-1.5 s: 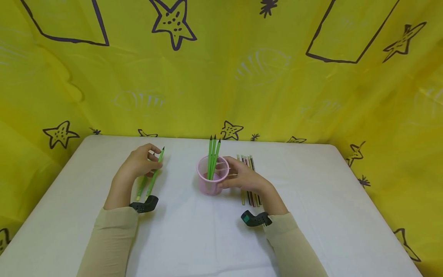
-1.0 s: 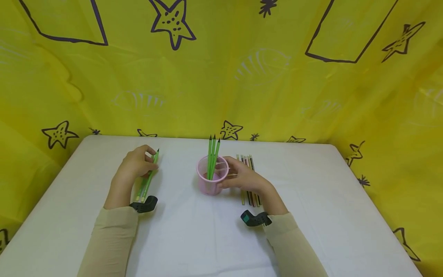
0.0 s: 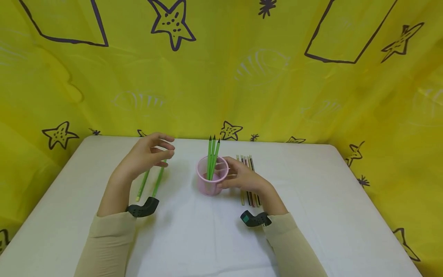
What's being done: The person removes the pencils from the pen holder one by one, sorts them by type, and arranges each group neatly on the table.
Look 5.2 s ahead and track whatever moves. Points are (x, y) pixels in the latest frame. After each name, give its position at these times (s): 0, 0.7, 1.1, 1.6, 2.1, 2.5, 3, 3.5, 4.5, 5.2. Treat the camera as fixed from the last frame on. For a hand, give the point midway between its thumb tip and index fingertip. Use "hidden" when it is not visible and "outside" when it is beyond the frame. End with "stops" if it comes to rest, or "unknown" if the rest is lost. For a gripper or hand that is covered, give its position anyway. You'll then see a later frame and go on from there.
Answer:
green pencil: (209, 158) (209, 158) (209, 158) (207, 157) (202, 153) (197, 146) (187, 140) (176, 141) (165, 143) (158, 147)
left hand: (178, 148) (199, 143) (213, 157) (211, 155) (206, 149) (200, 143) (189, 134) (179, 131) (170, 132) (163, 130)

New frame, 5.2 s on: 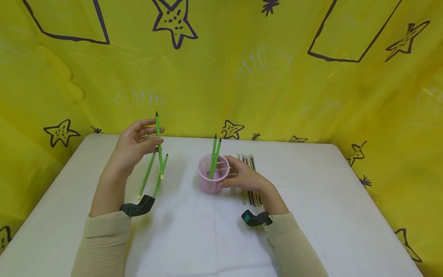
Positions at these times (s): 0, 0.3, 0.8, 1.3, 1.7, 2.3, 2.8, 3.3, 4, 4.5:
green pencil: (159, 145) (157, 148) (155, 156) (153, 161) (152, 166) (161, 178) stops
left hand: (164, 129) (162, 132) (162, 141) (160, 148) (160, 154) (160, 156) (162, 152) (174, 147) (201, 152) (216, 160)

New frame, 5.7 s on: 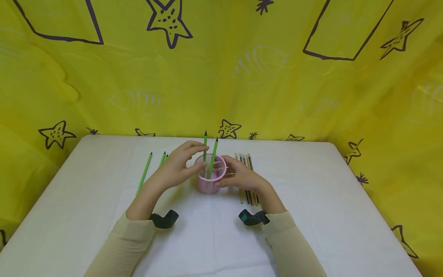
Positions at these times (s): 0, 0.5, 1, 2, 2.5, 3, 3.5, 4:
green pencil: (205, 154) (200, 147) (192, 140) (169, 137) (160, 138) (154, 144) (152, 154) (150, 161)
left hand: (212, 158) (206, 150) (196, 144) (173, 133) (164, 131) (160, 133) (159, 140) (157, 145)

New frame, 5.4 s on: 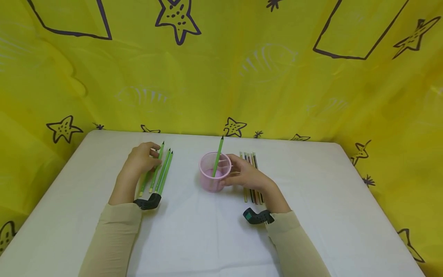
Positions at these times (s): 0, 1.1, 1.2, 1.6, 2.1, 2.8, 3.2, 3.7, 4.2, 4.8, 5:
green pencil: (218, 156) (218, 156) (218, 156) (218, 156) (218, 156) (218, 156) (217, 156) (216, 155) (215, 151) (207, 141) (199, 137)
left hand: (164, 155) (180, 147) (183, 145) (196, 145) (211, 150) (226, 161) (225, 161) (225, 159) (225, 155) (216, 145) (208, 140)

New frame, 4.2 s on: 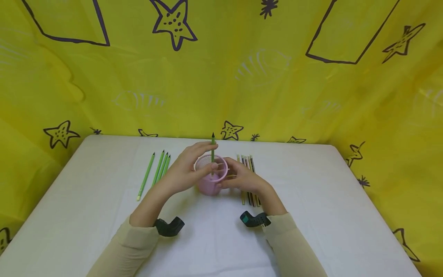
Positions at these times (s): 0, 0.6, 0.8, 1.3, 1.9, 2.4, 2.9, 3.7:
green pencil: (213, 154) (204, 143) (196, 140) (175, 132) (158, 128) (155, 137) (152, 147) (152, 162)
left hand: (221, 157) (212, 147) (205, 143) (181, 130) (165, 123) (162, 127) (161, 134) (160, 146)

